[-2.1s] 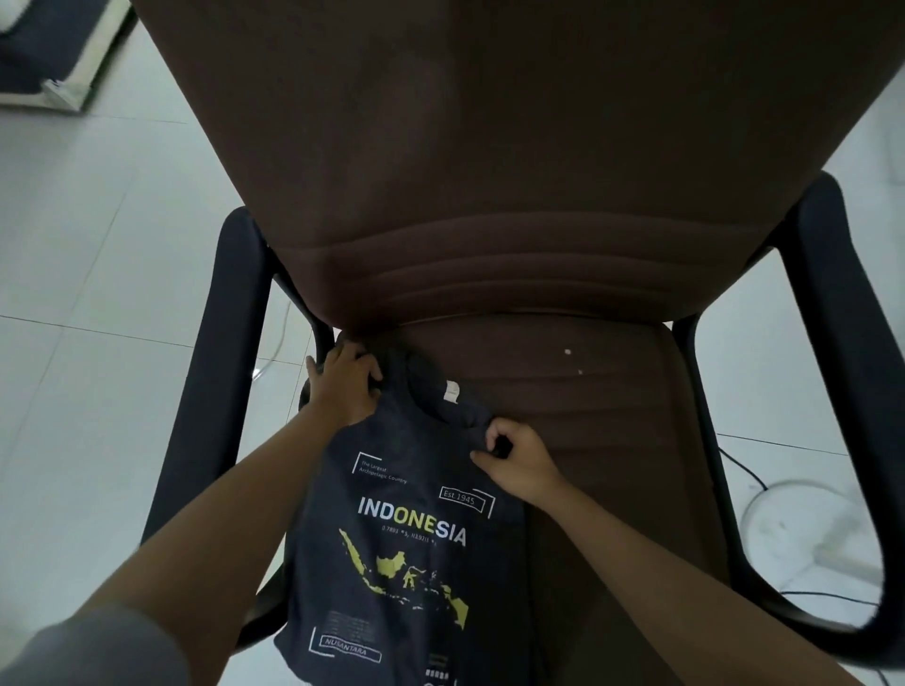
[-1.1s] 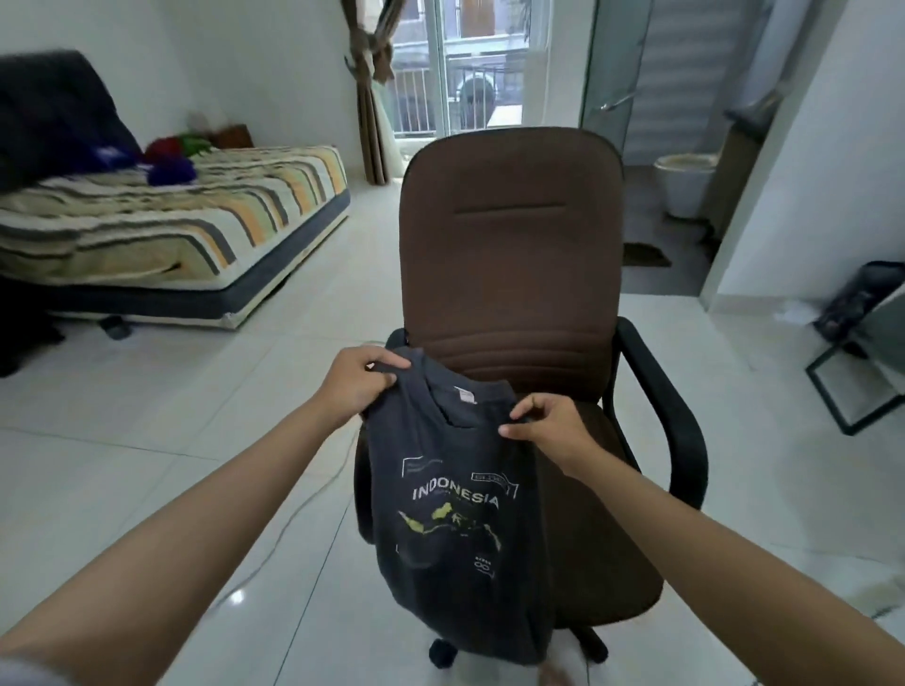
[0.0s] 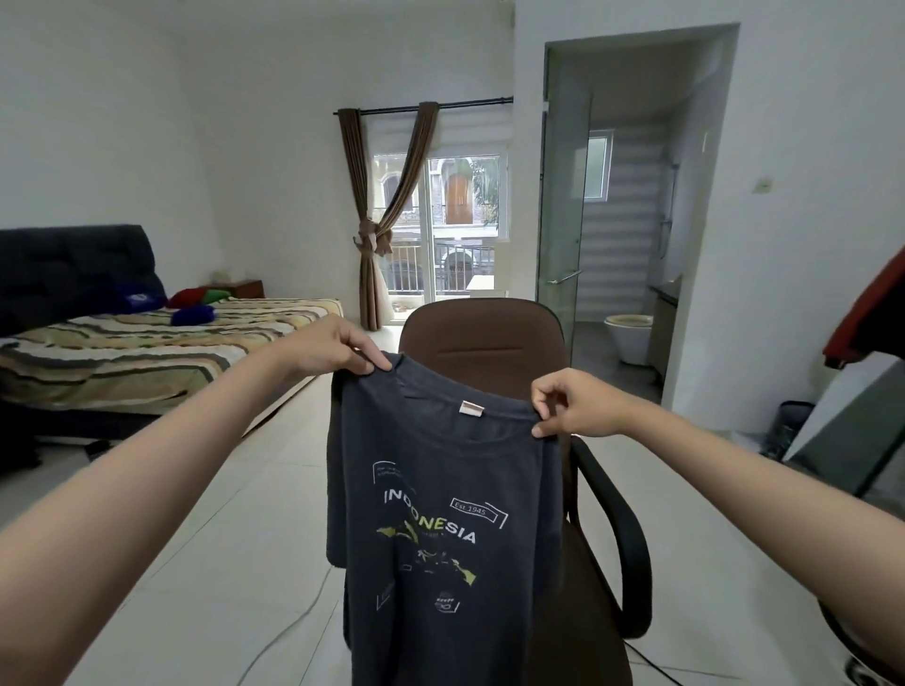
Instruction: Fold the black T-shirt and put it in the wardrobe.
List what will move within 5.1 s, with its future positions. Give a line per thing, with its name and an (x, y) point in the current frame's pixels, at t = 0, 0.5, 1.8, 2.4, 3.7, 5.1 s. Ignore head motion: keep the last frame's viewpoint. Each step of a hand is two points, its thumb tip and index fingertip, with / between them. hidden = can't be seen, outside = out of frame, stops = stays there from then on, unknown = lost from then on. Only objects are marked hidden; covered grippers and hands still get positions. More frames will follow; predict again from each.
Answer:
black Indonesia print T-shirt: (436, 530) (405, 504) (445, 493) (455, 501) (476, 545) (504, 388)
left hand: (368, 369)/(389, 366) (336, 322)/(361, 315) (353, 350)/(355, 347) (381, 347)/(383, 333) (407, 385)/(428, 375) (463, 313)/(477, 302)
right hand: (534, 435)/(548, 419) (501, 456)/(496, 466) (517, 369)/(530, 361) (539, 365)/(540, 347) (558, 396)/(541, 397) (533, 319)/(529, 309)

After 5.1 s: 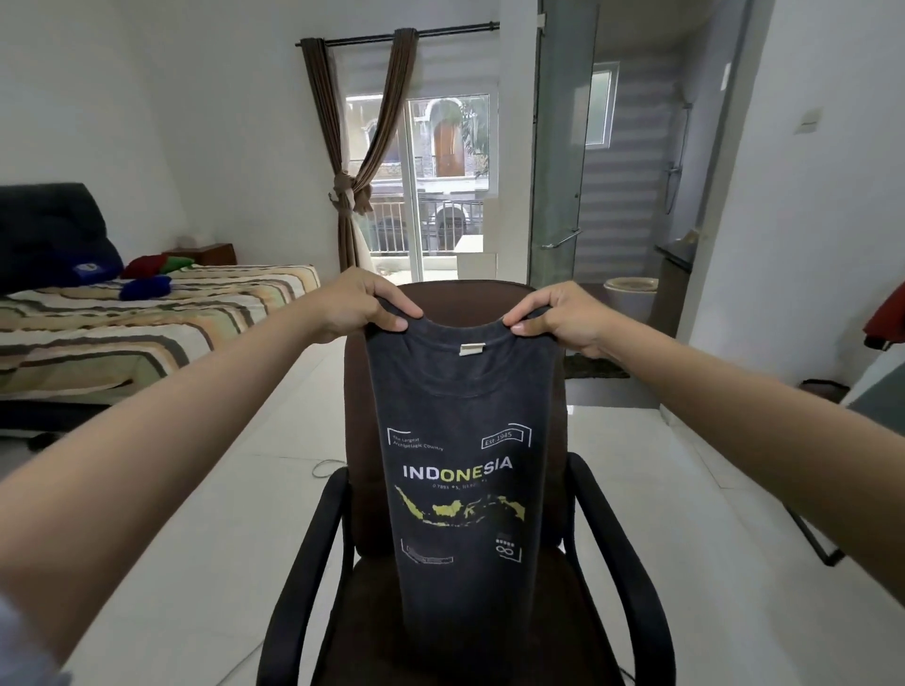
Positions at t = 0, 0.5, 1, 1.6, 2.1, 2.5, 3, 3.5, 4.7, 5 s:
black Indonesia print T-shirt: (458, 481) (475, 469) outside outside outside outside outside outside outside outside
left hand: (399, 332)/(419, 318) (419, 384)/(441, 373) outside outside (423, 637)/(443, 628) (419, 625)/(422, 614) (419, 635)/(411, 609) (423, 682)/(410, 645) outside outside
right hand: (514, 337)/(506, 326) (523, 384)/(514, 377) outside outside (519, 668)/(510, 654) (508, 629)/(507, 620) (511, 639)/(526, 623) (503, 673)/(516, 633) outside/(352, 658) outside

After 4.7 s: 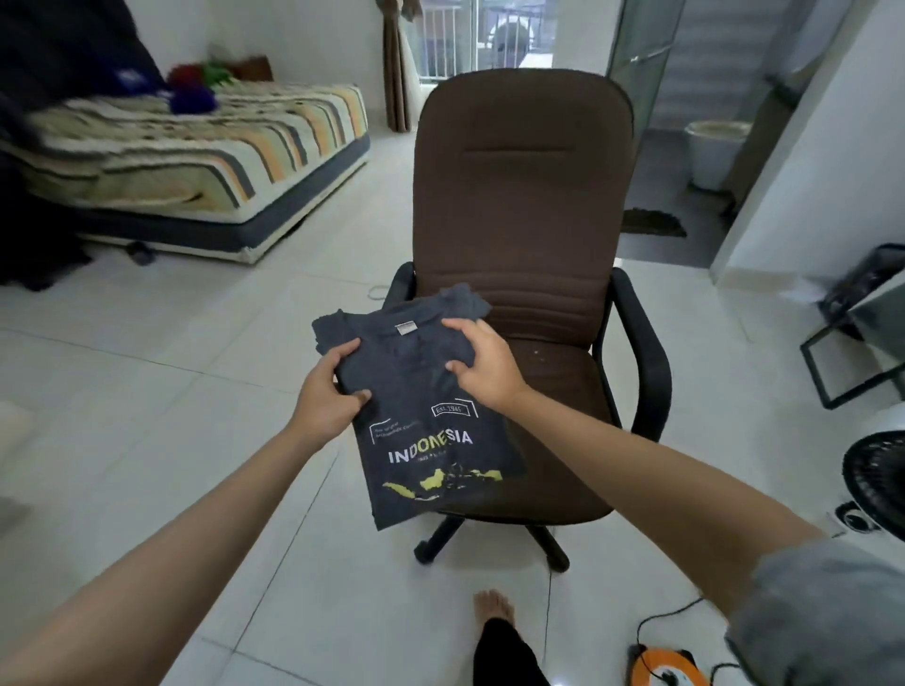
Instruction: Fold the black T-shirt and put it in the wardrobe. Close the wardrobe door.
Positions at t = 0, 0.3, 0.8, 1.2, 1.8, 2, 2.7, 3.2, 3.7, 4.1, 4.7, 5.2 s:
black Indonesia print T-shirt: (421, 413) (230, 372) outside outside hidden hidden hidden hidden hidden hidden hidden hidden
left hand: (370, 392)/(362, 343) (143, 359)/(116, 297) outside unknown
right hand: (451, 366)/(446, 326) (272, 294)/(258, 248) outside outside unknown

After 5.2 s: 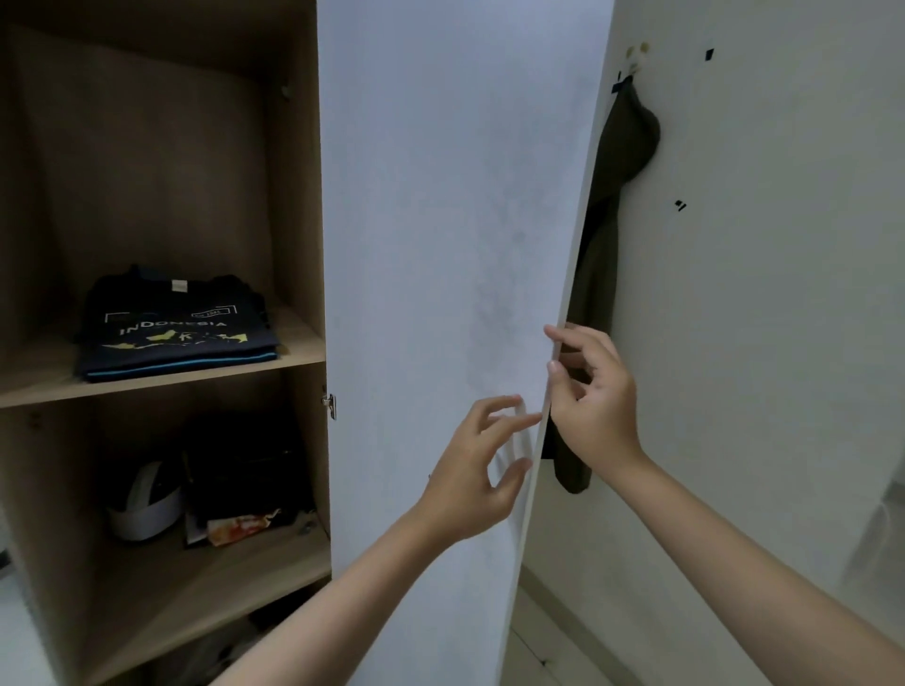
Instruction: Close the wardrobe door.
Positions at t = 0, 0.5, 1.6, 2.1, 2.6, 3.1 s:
white wardrobe door: (445, 311) (372, 372) (150, 288) (144, 267) (136, 275) (134, 283)
left hand: (533, 459)/(545, 412) (419, 517)/(422, 463) outside outside outside outside
right hand: (552, 362)/(547, 328) (417, 394)/(423, 355) outside (7, 351)/outside outside (6, 349)/outside

